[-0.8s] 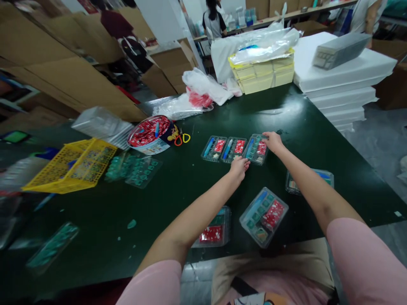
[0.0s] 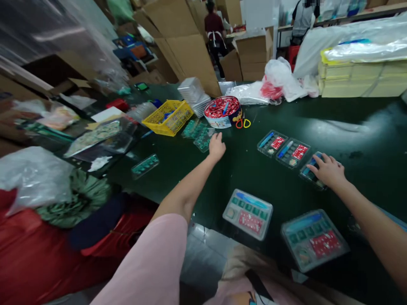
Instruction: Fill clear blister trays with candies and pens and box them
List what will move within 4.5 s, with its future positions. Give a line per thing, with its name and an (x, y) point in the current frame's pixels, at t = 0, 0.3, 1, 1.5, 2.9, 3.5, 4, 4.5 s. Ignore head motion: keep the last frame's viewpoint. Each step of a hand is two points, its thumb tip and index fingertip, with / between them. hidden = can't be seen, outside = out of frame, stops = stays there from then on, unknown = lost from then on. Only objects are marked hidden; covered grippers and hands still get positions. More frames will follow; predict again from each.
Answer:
clear blister tray with red candies and blue pen: (293, 153) (293, 153) (293, 153) (293, 153) (280, 171) (277, 179) stops
clear blister lid with green pieces: (205, 140) (211, 142) (259, 154) (294, 145) (280, 170) (277, 178) stops
clear blister lid with green pieces: (199, 133) (199, 133) (199, 133) (199, 133) (199, 133) (199, 133) (210, 145) (247, 139)
left hand: (224, 145)/(224, 135) (210, 153)/(213, 151) (243, 153)/(251, 150) (278, 144)/(275, 137) (252, 149)/(252, 147) (210, 153)/(212, 145) (213, 156)/(218, 151) (231, 146)/(230, 137)
right hand: (309, 163)/(313, 156) (313, 168)/(316, 162) (266, 162)/(270, 140) (308, 143)/(312, 137) (285, 165)/(290, 157) (284, 166)/(286, 157) (280, 175)/(283, 165) (265, 157)/(272, 145)

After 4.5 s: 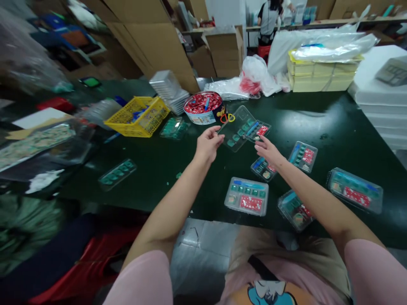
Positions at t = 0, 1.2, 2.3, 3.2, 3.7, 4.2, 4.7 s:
clear blister lid with green pieces: (238, 129) (232, 134) (212, 132) (229, 132) (229, 134) (230, 135) (234, 144)
left hand: (223, 137)/(220, 128) (217, 150)/(212, 141) (203, 148)/(195, 141) (224, 144)/(224, 139) (233, 148)/(233, 142) (233, 146)/(234, 147) (214, 147)/(212, 143)
right hand: (254, 145)/(258, 135) (240, 142)/(238, 143) (228, 165)/(226, 164) (242, 136)/(243, 139) (240, 139)/(243, 143) (241, 140)/(244, 143) (247, 142)/(249, 146)

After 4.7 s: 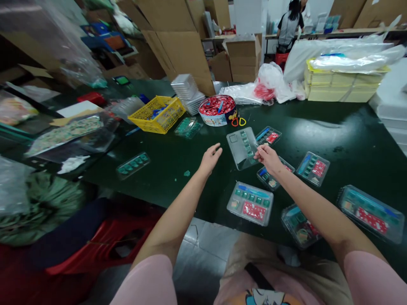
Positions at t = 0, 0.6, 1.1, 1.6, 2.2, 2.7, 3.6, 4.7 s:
clear blister tray with red candies and blue pen: (268, 136) (268, 136) (268, 136) (268, 136) (268, 137) (272, 137) (271, 164) (310, 158)
clear blister lid with green pieces: (244, 148) (255, 138) (266, 135) (268, 135) (268, 136) (272, 137) (271, 163) (310, 158)
left hand: (224, 149)/(222, 145) (243, 135)/(243, 135) (260, 139)/(253, 136) (259, 138)/(251, 136) (262, 139)/(254, 136) (264, 139)/(257, 133) (260, 167)/(259, 162) (296, 158)/(295, 161)
right hand: (257, 148)/(258, 151) (267, 143)/(270, 137) (279, 128)/(277, 125) (277, 130)/(275, 126) (274, 131)/(273, 128) (283, 129)/(280, 127) (275, 151)/(276, 154) (314, 146)/(314, 156)

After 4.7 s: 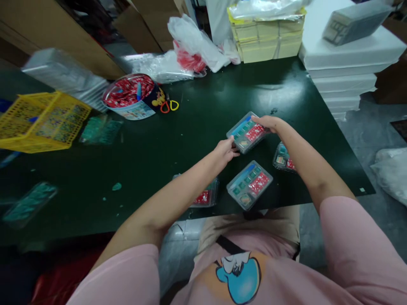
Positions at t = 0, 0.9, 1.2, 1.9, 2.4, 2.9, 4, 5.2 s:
clear blister tray with red candies and blue pen: (248, 131) (250, 176) (257, 173) stops
stack of filled clear blister packs: (285, 158) (285, 158) (285, 158) (303, 175) (330, 183) (189, 188) (195, 188) hidden
clear blister lid with green pieces: (248, 130) (250, 174) (257, 172) stops
left hand: (234, 135)/(235, 138) (235, 185)/(233, 188) (233, 189)/(231, 190) (305, 187)/(300, 184) (328, 208)/(313, 197) (187, 212)/(188, 212) (188, 179)/(197, 171) unknown
right hand: (249, 118)/(254, 128) (254, 161)/(259, 165) (269, 150)/(267, 150) (301, 173)/(305, 167) (338, 185)/(330, 171) (192, 184)/(195, 174) (210, 211)/(225, 195) unknown

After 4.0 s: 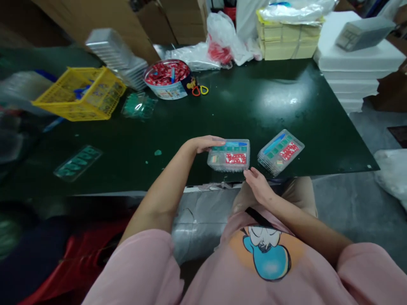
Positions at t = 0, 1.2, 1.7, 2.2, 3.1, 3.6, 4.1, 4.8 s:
stack of filled clear blister packs: (229, 160) hidden hidden outside (355, 273) (348, 268) (354, 271) hidden
stack of filled clear blister packs: (229, 153) hidden hidden outside (365, 280) (356, 273) (364, 277) hidden

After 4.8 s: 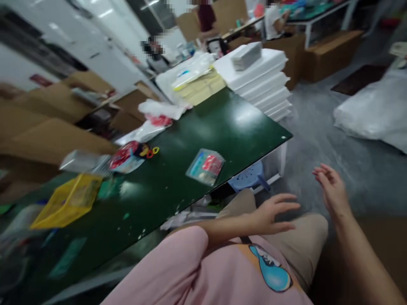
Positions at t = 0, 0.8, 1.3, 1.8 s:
clear blister tray with red candies and blue pen: (205, 166) (207, 168) (254, 174) outside
stack of filled clear blister packs: (207, 170) (208, 171) (252, 177) outside
clear blister lid with green pieces: (205, 165) (208, 168) (254, 173) outside
left hand: (297, 237)/(303, 211) (204, 164)/(207, 169) (255, 183)/(253, 168) unknown

